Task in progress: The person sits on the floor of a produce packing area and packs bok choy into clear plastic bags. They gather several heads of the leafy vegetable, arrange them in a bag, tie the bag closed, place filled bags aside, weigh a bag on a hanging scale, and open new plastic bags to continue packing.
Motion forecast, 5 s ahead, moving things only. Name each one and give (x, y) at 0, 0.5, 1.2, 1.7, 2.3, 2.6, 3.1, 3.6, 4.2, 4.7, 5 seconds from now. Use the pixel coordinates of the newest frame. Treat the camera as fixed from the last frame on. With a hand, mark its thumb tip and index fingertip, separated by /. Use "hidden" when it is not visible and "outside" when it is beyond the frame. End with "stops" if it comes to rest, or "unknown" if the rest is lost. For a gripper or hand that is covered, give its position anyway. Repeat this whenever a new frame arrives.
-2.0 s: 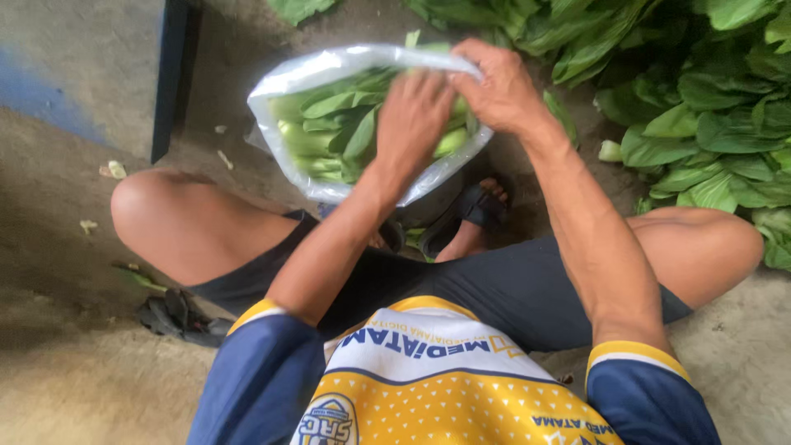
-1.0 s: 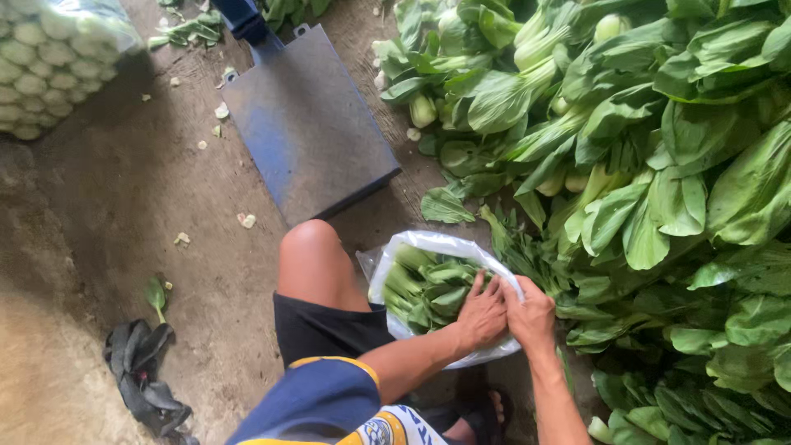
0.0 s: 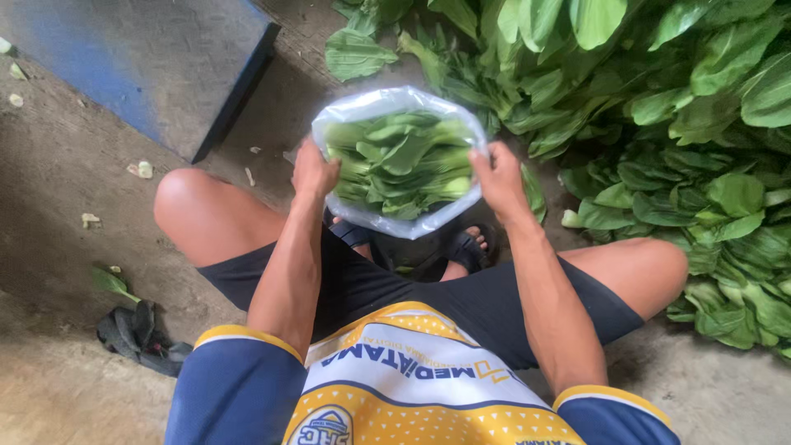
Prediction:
clear plastic bag of bok choy: (399, 161) (382, 160) (381, 156) (384, 163) (396, 149) (397, 172) (393, 162) stops
bunch of bok choy: hidden hidden hidden hidden hidden hidden hidden (605, 296) (575, 268) (586, 294) (465, 272)
left hand: (330, 146)/(314, 130) (284, 152)/(273, 152) (447, 170)/(455, 152) (444, 131)/(441, 108) (456, 138)/(467, 126) (468, 188)/(476, 151) (457, 189)/(454, 169) (630, 317)/(630, 253) (589, 301)/(603, 228) (566, 322)/(580, 251) (469, 280)/(476, 221)
right hand: (474, 158)/(478, 160) (476, 139)/(484, 138) (472, 145)/(491, 118) (444, 123)/(444, 115) (474, 126)/(472, 114) (457, 154)/(458, 140) (680, 264)/(726, 254) (623, 335)/(638, 321) (687, 321)/(721, 294) (643, 354)/(655, 272) (606, 295)/(634, 288)

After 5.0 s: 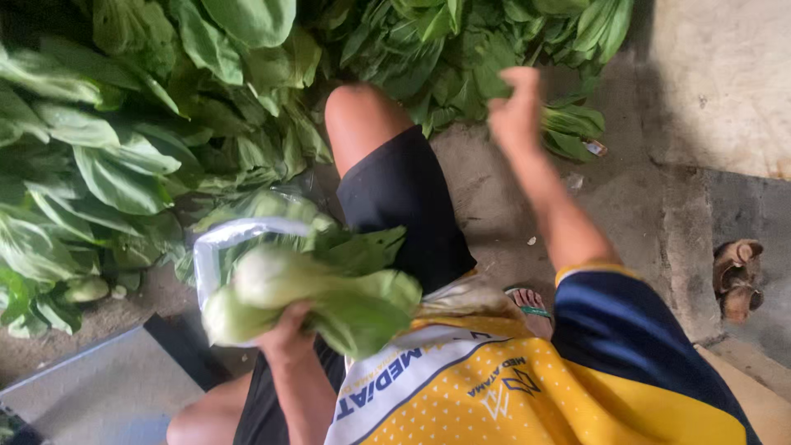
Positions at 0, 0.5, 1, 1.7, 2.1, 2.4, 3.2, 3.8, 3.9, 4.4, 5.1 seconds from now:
bunch of bok choy: (309, 294) (312, 240) (297, 265) (221, 294) (198, 295) (183, 318) (258, 350) (171, 359) (180, 329) (137, 302) (170, 284)
left hand: (310, 300)/(272, 261) (327, 248)/(264, 225) (323, 307)/(239, 238) (247, 300)/(238, 238) (216, 308)/(186, 274) (195, 310)/(150, 292) (265, 365)/(242, 330) (177, 365)/(145, 347) (193, 328)/(156, 315) (150, 337)/(119, 319) (165, 335)/(123, 298)
right hand: (492, 107)/(494, 76) (460, 117)/(473, 48) (326, 244)/(306, 166) (241, 285)/(207, 281) (207, 270)/(136, 189) (114, 300)/(23, 235) outside outside (39, 84)/(19, 27) (138, 230)/(96, 185) (171, 242)/(133, 191)

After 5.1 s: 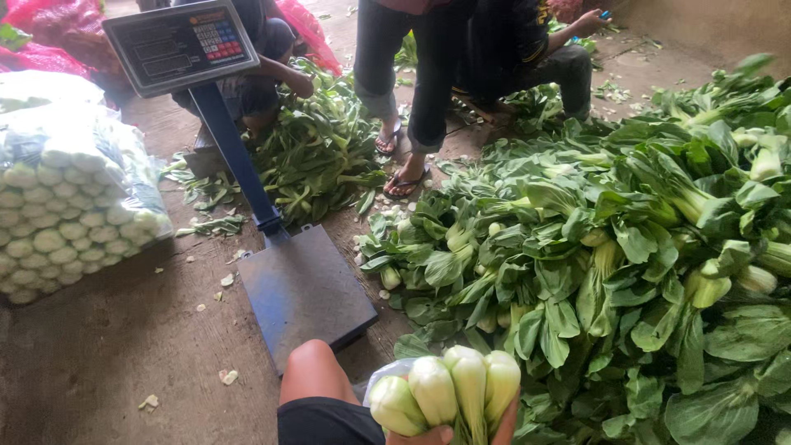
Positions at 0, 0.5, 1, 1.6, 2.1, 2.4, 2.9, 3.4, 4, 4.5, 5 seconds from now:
clear plastic bag of bok choy: (389, 377) (389, 377) (389, 377) (389, 377) (389, 377) (390, 367) (386, 351) (383, 344) (392, 367) (395, 373) (408, 382)
bunch of bok choy: (447, 396) (443, 399) (453, 393) (458, 395) (512, 372) (454, 392) (408, 422) (406, 405) (409, 410) (413, 408) (425, 406)
left hand: (447, 414)/(439, 365) (453, 433)/(443, 368) (444, 401)/(406, 336) (447, 407)/(413, 347) (397, 340)/(385, 317) (393, 377)/(388, 375) (396, 371)/(397, 367) (398, 363)/(396, 352) (365, 419)/(355, 411) (363, 431)/(358, 427) (379, 444)/(371, 435)
right hand: (473, 393)/(497, 364) (458, 398)/(483, 361) (456, 397)/(492, 363) (460, 408)/(500, 370) (501, 414)/(545, 363) (447, 428)/(490, 372) (408, 443)/(411, 380) (377, 396)/(396, 363) (374, 444)/(370, 431) (375, 436)/(371, 420) (383, 436)/(381, 419)

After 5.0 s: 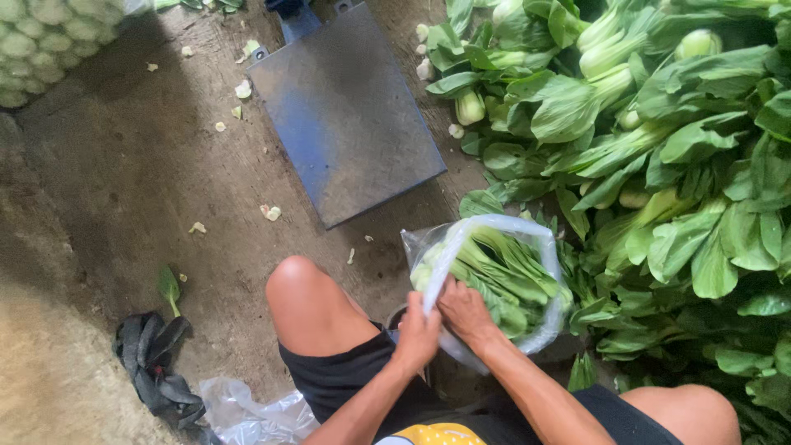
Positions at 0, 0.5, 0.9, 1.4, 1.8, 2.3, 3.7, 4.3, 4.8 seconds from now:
bunch of bok choy: (492, 278) (503, 282) (484, 277) (470, 286) (471, 282) (482, 276) hidden hidden hidden
bunch of bok choy: hidden hidden hidden hidden hidden hidden outside (525, 353) (529, 340)
left hand: (438, 309)/(429, 297) (440, 301)/(427, 303) (457, 257)/(434, 224) (479, 230)/(485, 219) (454, 284)/(492, 258) (451, 294)/(499, 257) (550, 358)/(569, 311) (540, 365)/(543, 334) (553, 372)/(555, 324)
right hand: (441, 299)/(440, 282) (451, 289)/(463, 261) (479, 255)/(489, 236) (458, 248)/(469, 233) (536, 304)/(551, 292) (542, 316)/(550, 312) outside (734, 257)/(784, 270) (729, 372)/(772, 356)

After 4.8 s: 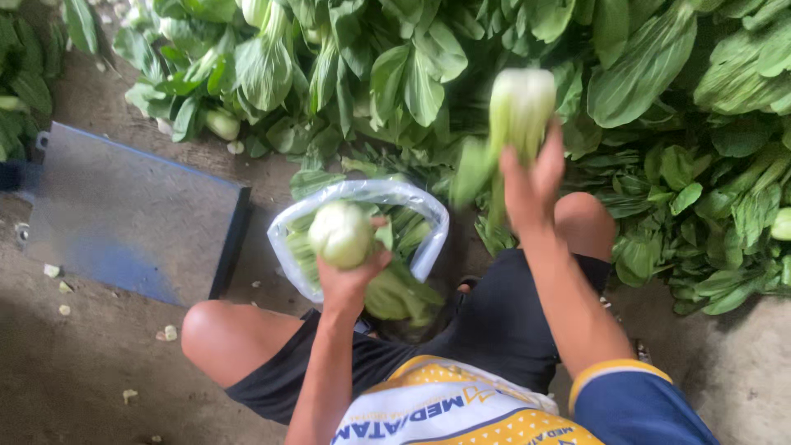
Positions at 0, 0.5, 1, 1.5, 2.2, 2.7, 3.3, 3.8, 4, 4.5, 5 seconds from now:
bunch of bok choy: (361, 253) (419, 258) (395, 311) (411, 282) (483, 275) (458, 327) (457, 326) (441, 319) (429, 315) (452, 281) (365, 310)
left hand: (396, 261)/(374, 223) (436, 288)/(415, 241) (390, 331)/(397, 283) (416, 300)/(409, 252) (468, 301)/(455, 254) (444, 419)/(457, 333) (429, 430)/(473, 361) (421, 434)/(465, 372) (416, 420)/(451, 353) (433, 313)/(423, 253) (369, 354)/(367, 312)
right hand: (497, 148)/(519, 107) (456, 272)/(461, 236) (606, 270)/(609, 241) unknown

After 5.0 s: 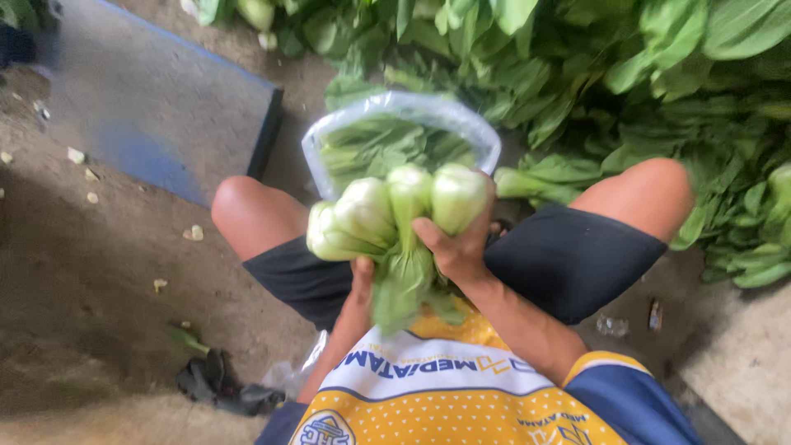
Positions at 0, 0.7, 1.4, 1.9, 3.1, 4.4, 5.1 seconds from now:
clear plastic bag of bok choy: (398, 151) (398, 151) (417, 143) (418, 137) (392, 151) (402, 158) (405, 169)
bunch of bok choy: (395, 225) (399, 200) (359, 163) (358, 152) (424, 149) (429, 169) (424, 171)
left hand: (393, 267)/(392, 229) (420, 235)/(406, 203) (361, 179)/(370, 142) (363, 174)/(365, 140) (458, 142)/(443, 94) (448, 144)/(445, 138) (446, 176)/(465, 157)
right hand: (420, 228)/(462, 178) (451, 202)/(433, 190) (479, 99)/(475, 85) (452, 89)/(460, 82) (462, 99)/(460, 93) (452, 110)/(473, 114) (472, 132)/(488, 141)

